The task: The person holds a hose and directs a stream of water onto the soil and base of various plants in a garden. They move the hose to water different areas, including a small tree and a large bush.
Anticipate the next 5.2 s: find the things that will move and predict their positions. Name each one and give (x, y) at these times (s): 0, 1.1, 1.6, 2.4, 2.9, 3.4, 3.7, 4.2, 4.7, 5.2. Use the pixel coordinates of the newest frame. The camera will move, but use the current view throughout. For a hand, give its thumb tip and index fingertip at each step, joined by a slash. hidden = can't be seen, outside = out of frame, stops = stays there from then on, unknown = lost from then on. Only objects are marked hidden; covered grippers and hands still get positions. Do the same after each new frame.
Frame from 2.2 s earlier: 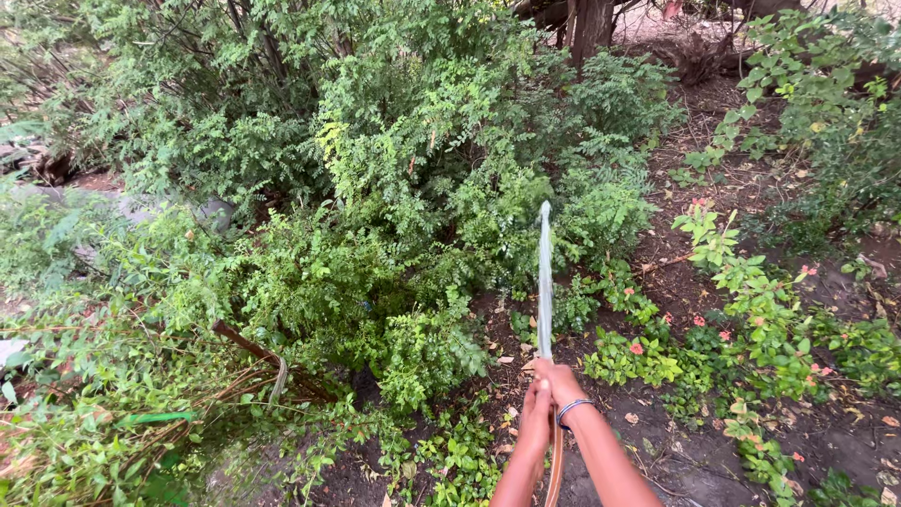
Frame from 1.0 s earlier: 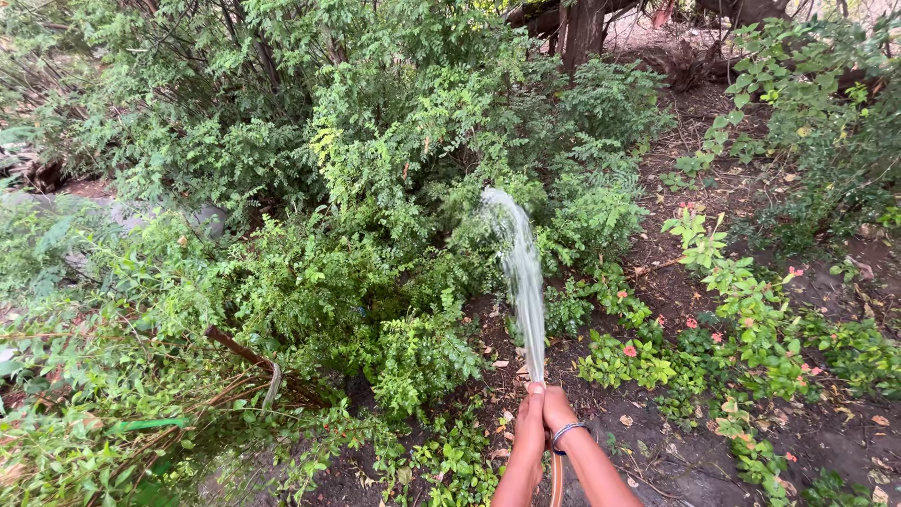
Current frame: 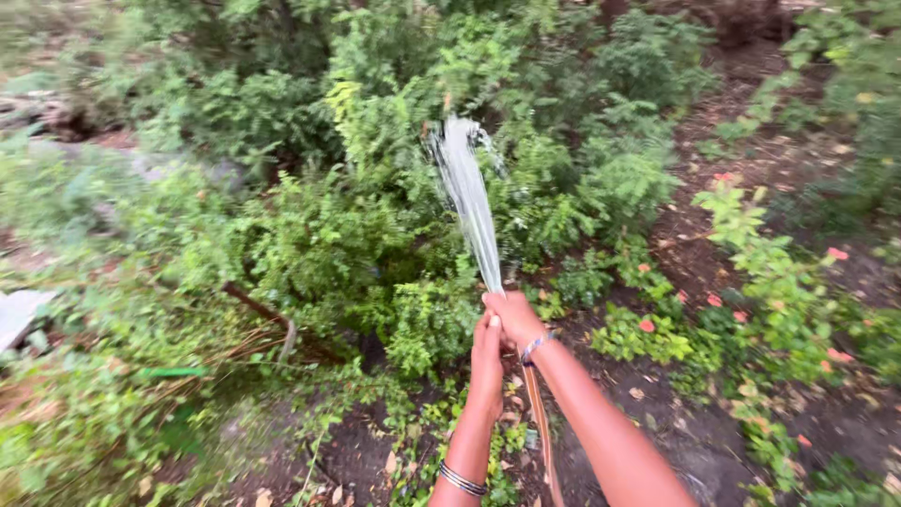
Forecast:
orange-brown garden hose: (538, 406) (480, 372) (472, 373) (428, 361) (389, 337) (418, 343) (413, 344) (410, 356) stops
left hand: (493, 320)/(502, 313) (449, 307)/(461, 301) (441, 310)/(454, 305) (395, 263)/(397, 253) (357, 247)/(363, 247) (380, 280)/(392, 277) (392, 291)/(389, 283) (389, 303)/(381, 292) stops
right hand: (490, 298)/(493, 315) (441, 282)/(449, 297) (434, 289)/(441, 303) (390, 243)/(397, 260) (357, 235)/(365, 251) (387, 271)/(392, 286) (393, 283)/(396, 296) (388, 292)/(390, 304) stops

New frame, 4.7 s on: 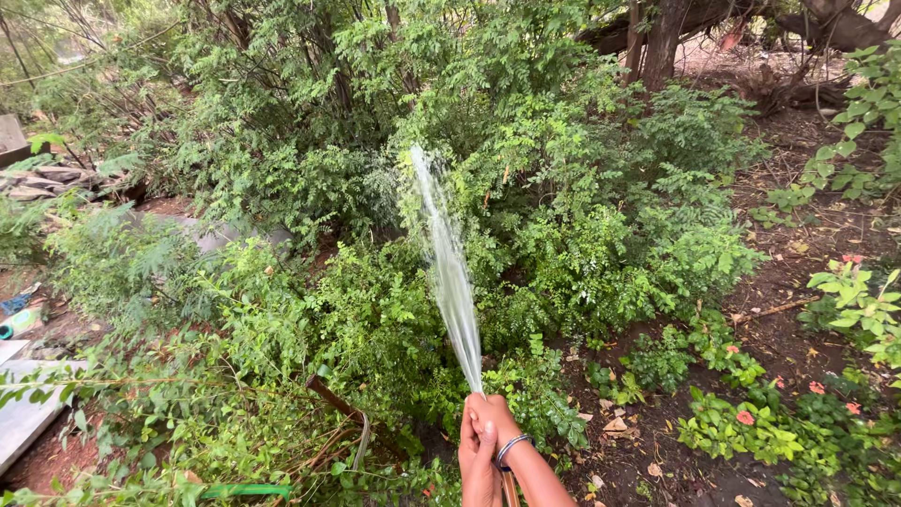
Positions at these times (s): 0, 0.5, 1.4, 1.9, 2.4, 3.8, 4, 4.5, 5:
orange-brown garden hose: (508, 486) (506, 488) (506, 486) (504, 482) (505, 499) stops

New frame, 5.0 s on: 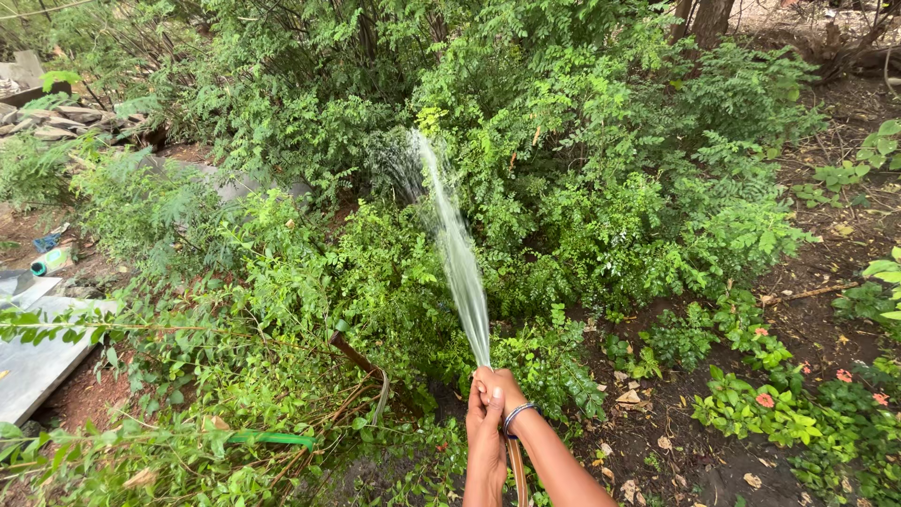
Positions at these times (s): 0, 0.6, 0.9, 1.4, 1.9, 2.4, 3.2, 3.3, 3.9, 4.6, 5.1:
orange-brown garden hose: (517, 463) (517, 464) (518, 465) (519, 464) (520, 462) (522, 463) (522, 465) (522, 466) (520, 469) (522, 481) (533, 469)
left hand: (497, 388)/(482, 376) (497, 387)/(483, 375) (498, 387)/(485, 374) (497, 387)/(486, 373) (503, 387)/(489, 373) (508, 385)/(491, 372) (509, 387)/(490, 374) (508, 387)/(489, 375) (506, 393)/(486, 379) (507, 402)/(485, 386) (519, 401)/(497, 385)
right hand: (478, 373)/(482, 389) (478, 375)/(483, 389) (479, 374)/(483, 390) (479, 374)/(484, 391) (483, 373)/(489, 388) (484, 372)/(492, 388) (485, 374)/(492, 389) (484, 374)/(491, 389) (482, 378)/(490, 393) (482, 384)/(489, 402) (491, 383)/(498, 400)

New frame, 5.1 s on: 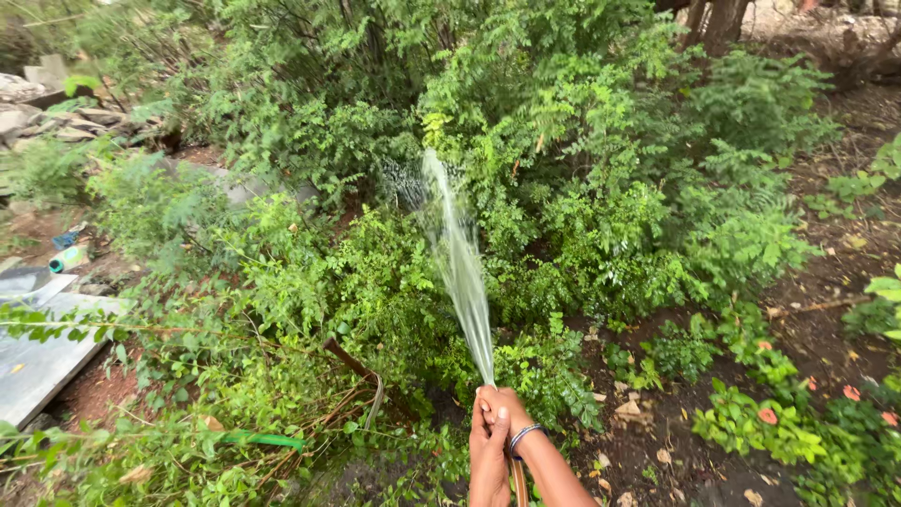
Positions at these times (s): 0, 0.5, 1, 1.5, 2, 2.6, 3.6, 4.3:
orange-brown garden hose: (518, 479) (538, 485) (540, 485) (541, 468) (537, 460) (538, 454) (543, 445) (543, 444)
left hand: (503, 410)/(485, 393) (524, 419)/(503, 399) (528, 414)/(506, 397) (531, 388)/(512, 374) (528, 379)/(505, 367) (539, 390)/(499, 372) (542, 382)/(500, 366) (543, 378)/(505, 359)
right hand: (481, 392)/(487, 409) (497, 397)/(503, 413) (500, 395)/(506, 411) (501, 375)/(507, 391) (494, 366)/(502, 382) (498, 359)/(508, 374) (503, 344)/(514, 359) (504, 342)/(515, 355)

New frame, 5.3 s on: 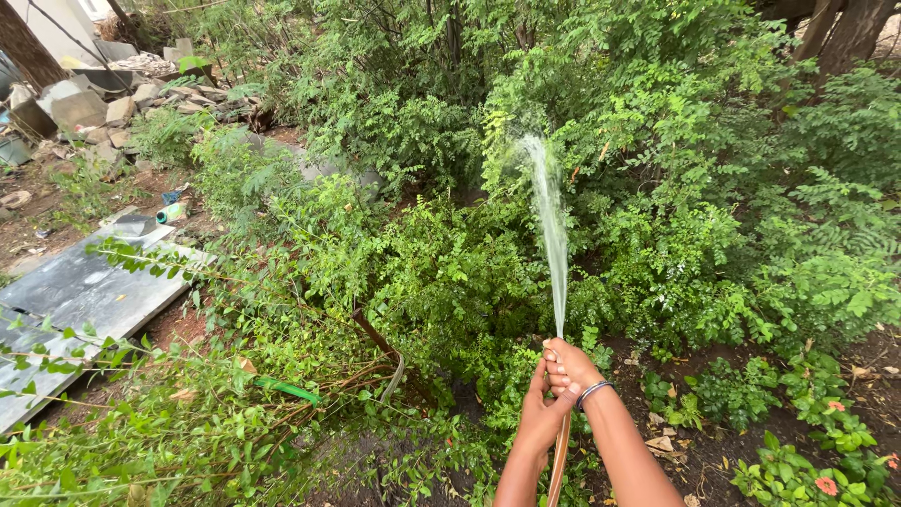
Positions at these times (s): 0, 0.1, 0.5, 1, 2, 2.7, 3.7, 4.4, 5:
orange-brown garden hose: (560, 448) (560, 448) (559, 450) (560, 450) (561, 451) (558, 449) (495, 450) (476, 468) (467, 480)
left hand: (578, 387)/(540, 359) (578, 387)/(540, 359) (578, 387)/(538, 360) (579, 390)/(543, 360) (579, 390)/(541, 362) (573, 390)/(538, 364) (475, 385)/(483, 376) (464, 407)/(465, 391) (446, 403)/(451, 393)
right hand: (547, 341)/(554, 358) (546, 342)/(555, 359) (546, 343)/(552, 359) (547, 344)/(554, 360) (546, 345)/(554, 361) (545, 347)/(551, 363) (481, 363)/(486, 378) (462, 382)/(460, 400) (449, 383)/(450, 401)

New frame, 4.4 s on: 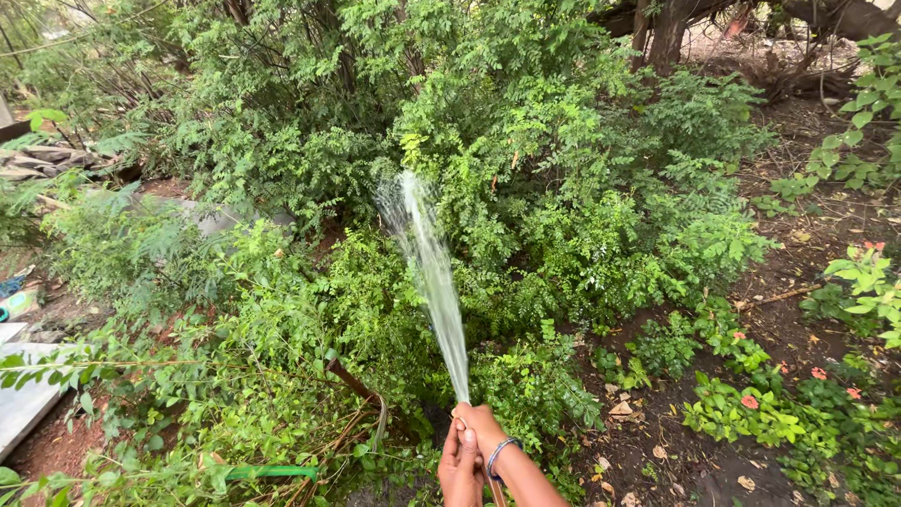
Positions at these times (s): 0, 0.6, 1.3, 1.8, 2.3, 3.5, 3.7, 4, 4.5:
orange-brown garden hose: (496, 489) (494, 503) stops

